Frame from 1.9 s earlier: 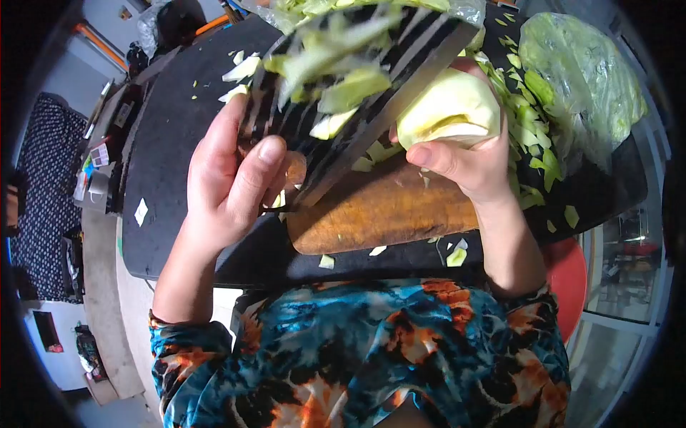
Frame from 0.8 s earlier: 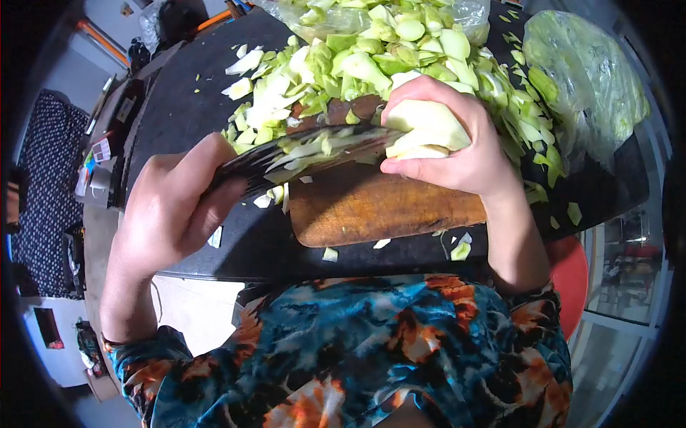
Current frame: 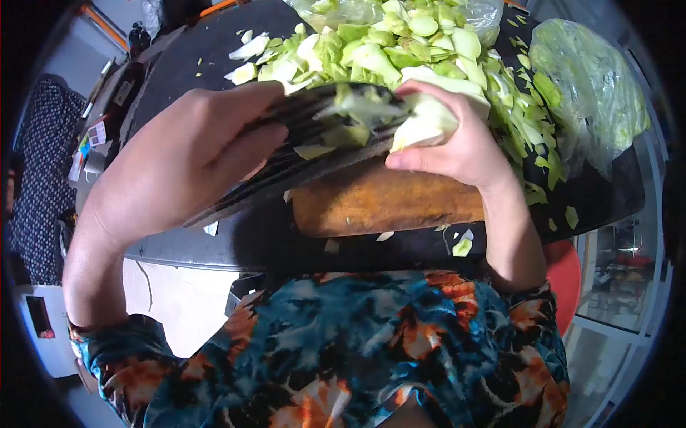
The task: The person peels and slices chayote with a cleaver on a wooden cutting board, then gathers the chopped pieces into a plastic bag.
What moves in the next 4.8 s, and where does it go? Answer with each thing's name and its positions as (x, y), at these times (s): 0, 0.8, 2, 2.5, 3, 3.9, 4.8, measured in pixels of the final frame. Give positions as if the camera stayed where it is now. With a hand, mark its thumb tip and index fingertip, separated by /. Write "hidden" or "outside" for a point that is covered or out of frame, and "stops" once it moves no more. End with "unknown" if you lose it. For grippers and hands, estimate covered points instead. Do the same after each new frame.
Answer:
striped cleaver with wooden handle: (322, 134) (333, 125) (416, 120) (430, 129) (346, 62) (483, 59) (505, 92)
narrow peeled chayote half: (424, 124) (437, 117) (465, 104) (479, 98) (470, 86) hidden hidden
wide peeled chayote half: (450, 86) hidden hidden hidden hidden hidden (388, 92)
left hand: (272, 131)/(282, 87) (314, 88)/(311, 90) (397, 104)/(378, 119) (414, 117)/(412, 127) (303, 59)/(312, 75) outside (417, 124)/(408, 64)
right hand: (387, 165)/(391, 99) (458, 58)/(417, 75) (501, 69)/(462, 52) (511, 69)/(469, 51) (508, 44)/(456, 38) (466, 32)/(413, 17) (551, 146)/(516, 141)

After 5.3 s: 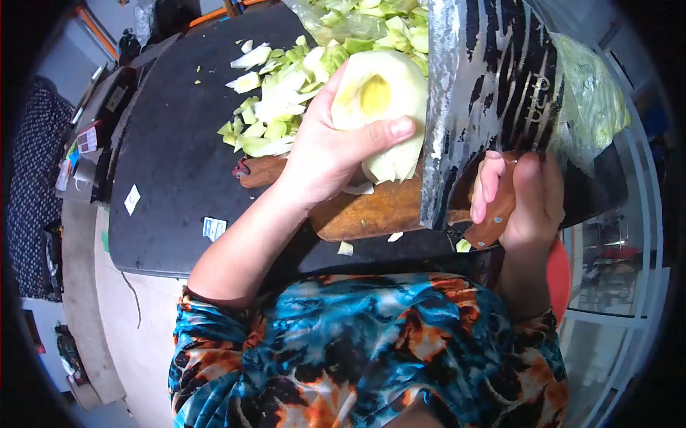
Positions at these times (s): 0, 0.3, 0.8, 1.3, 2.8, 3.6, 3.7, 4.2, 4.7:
striped cleaver with wooden handle: (488, 102) (462, 107) (449, 117) (461, 130) (430, 120) (422, 126) (420, 127) (419, 124) (410, 119)
wide peeled chayote half: (381, 112) (374, 125) (377, 134) (397, 155) (379, 140) (367, 140) (361, 139) (369, 137) (366, 132)
left hand: (413, 126)/(395, 69) (312, 74)/(380, 74) (347, 77)/(388, 96) (377, 130)/(408, 116) (354, 91)/(381, 102) (326, 92)/(368, 92) (316, 93)/(359, 88) (330, 87)/(373, 94) (330, 85)/(364, 101)
right hand: (519, 154)/(491, 148) (493, 151)/(474, 155) (489, 131)/(471, 156) (483, 180)/(475, 176) (452, 142)/(451, 167) (444, 139)/(436, 168) (440, 138)/(430, 171) (440, 131)/(437, 162) (426, 127)/(423, 157)

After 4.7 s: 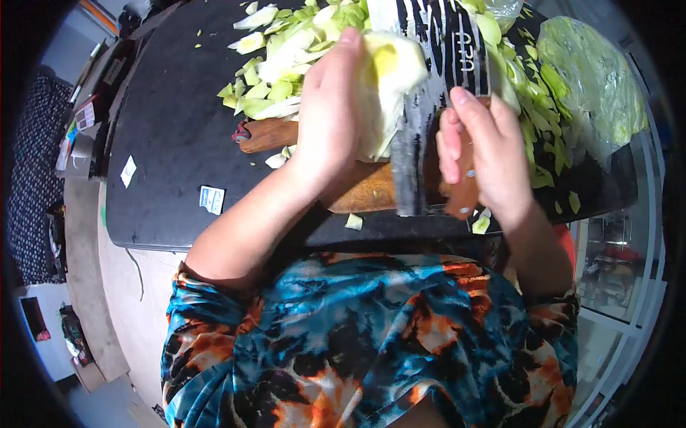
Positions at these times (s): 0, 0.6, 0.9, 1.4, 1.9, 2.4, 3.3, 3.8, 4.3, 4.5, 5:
striped cleaver with wooden handle: (439, 80) (434, 81) (436, 82) (436, 83) (465, 59) (451, 80) (473, 155) (473, 155) (473, 155) (473, 155) (395, 103)
wide peeled chayote half: (386, 91) (369, 85) (373, 85) (381, 87) (366, 69) (380, 64) (507, 106) (491, 76) (485, 69) (438, 64) (337, 47)
left hand: (346, 36)/(385, 57) (315, 38)/(366, 35) (319, 33)/(376, 33) (340, 33)/(376, 39) (394, 62)/(378, 47) (397, 47)/(370, 25) (480, 116)/(509, 63) (456, 125)/(472, 110) (438, 45)/(424, 29) (430, 48)/(421, 34) (314, 22)/(349, 23)
right hand: (458, 91)/(452, 125) (445, 96)/(435, 138) (448, 97)/(440, 149) (455, 84)/(447, 123) (487, 58)/(494, 93) (440, 60)/(448, 46) (527, 94)/(483, 61) (487, 73)/(474, 53) (514, 42)/(465, 27) (468, 30)/(422, 25) (415, 137)/(417, 104)

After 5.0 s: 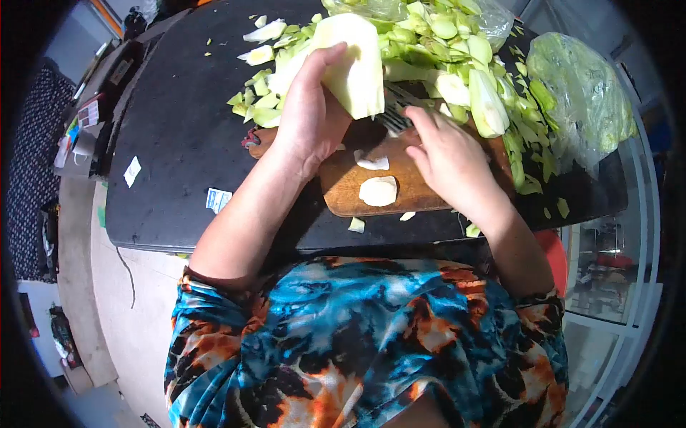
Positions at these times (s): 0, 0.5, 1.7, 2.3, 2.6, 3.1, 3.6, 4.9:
striped cleaver with wooden handle: (397, 116) (428, 78) (421, 82) (412, 89) (408, 90) (420, 96) (400, 101) (393, 86)
wide peeled chayote half: (349, 64) (347, 71) (342, 79) (344, 85) (341, 86) (349, 87) (331, 82) (341, 80)
left hand: (333, 41)/(360, 43) (296, 34)/(349, 31) (294, 30)/(346, 23) (300, 42)/(343, 39) (295, 47)/(338, 43) (300, 40)/(346, 35) (281, 41)/(328, 31) (285, 40)/(335, 27)
right hand: (413, 147)/(416, 117) (456, 99)/(447, 90) (446, 103)/(442, 108) (437, 107)/(434, 96) (426, 108)/(427, 113) (444, 114)/(436, 103) (424, 124)/(420, 105) (417, 104)/(413, 71)

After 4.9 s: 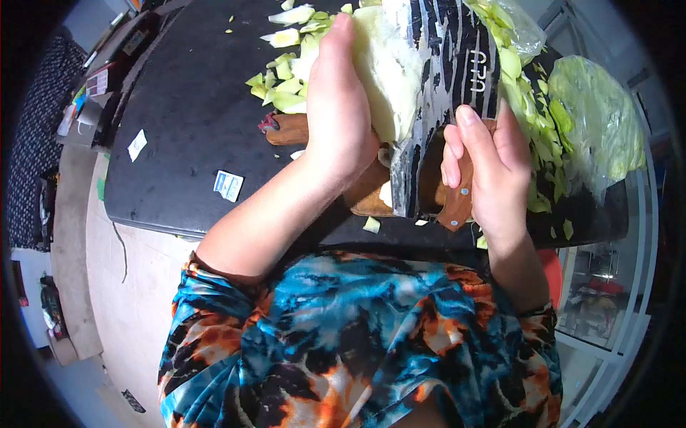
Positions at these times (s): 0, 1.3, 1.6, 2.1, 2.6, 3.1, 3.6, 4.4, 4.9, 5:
striped cleaver with wooden handle: (445, 91) (511, 81) (482, 75) (496, 17) (522, 37) (454, 48) (486, 51) (502, 65) (496, 60) (498, 61)
wide peeled chayote half: (386, 75) (135, 180) (122, 174) (497, 68) (525, 95) (524, 99) (528, 106) (539, 116) stops
left hand: (334, 21)/(385, 18) (139, 134)/(122, 115) (134, 171)/(105, 167) (476, 107)/(498, 15) (459, 66)/(449, 18) (418, 49)/(416, 32) (445, 58)/(437, 63) (470, 80)/(456, 83) (466, 77)/(451, 71) (469, 79)/(454, 72)
right hand: (462, 113)/(461, 78) (548, 87)/(536, 73) (536, 85)/(510, 67) (493, 85)/(463, 51) (534, 88)/(501, 55) (527, 90)/(501, 62) (580, 98)/(531, 56) (588, 111)/(529, 69) (589, 106)/(528, 74) (582, 101)/(535, 82)

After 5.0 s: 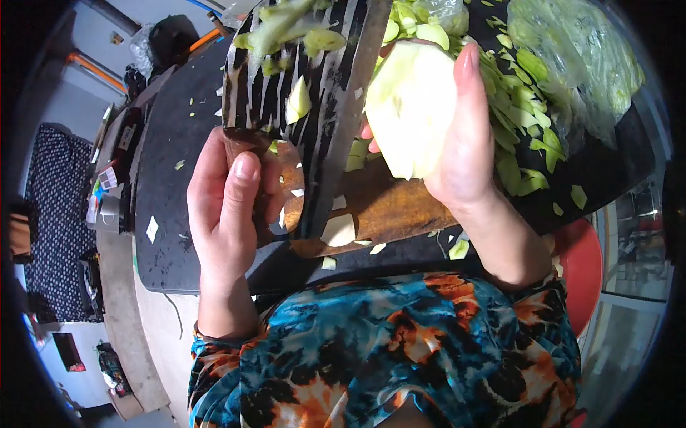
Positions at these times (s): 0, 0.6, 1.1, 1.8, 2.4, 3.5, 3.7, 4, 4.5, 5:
striped cleaver with wooden handle: (302, 91) (339, 108) (335, 106) (341, 112) (357, 122) (236, 87) (233, 86) (232, 83) (237, 85) (543, 112)
wide peeled chayote half: (411, 107) (419, 104) (398, 123) (400, 126) (402, 134) (389, 105) (397, 97) (565, 110) hidden hidden
left hand: (245, 156)/(263, 138) (289, 155)/(297, 174) (293, 145)/(306, 164) (306, 152)/(325, 155) (322, 147)/(335, 164) (228, 117)/(232, 131) (222, 117)/(225, 136) (216, 122)/(222, 124) (193, 121)/(217, 110) (509, 86)/(487, 78)
right hand: (467, 47)/(383, 70) (468, 51)/(404, 52) (438, 64)/(385, 71) (446, 74)/(394, 70) (424, 90)/(374, 92) (380, 90)/(373, 75) (381, 114)/(378, 75) (567, 132)/(556, 99) (604, 232)/(600, 221) (599, 141)/(510, 99)

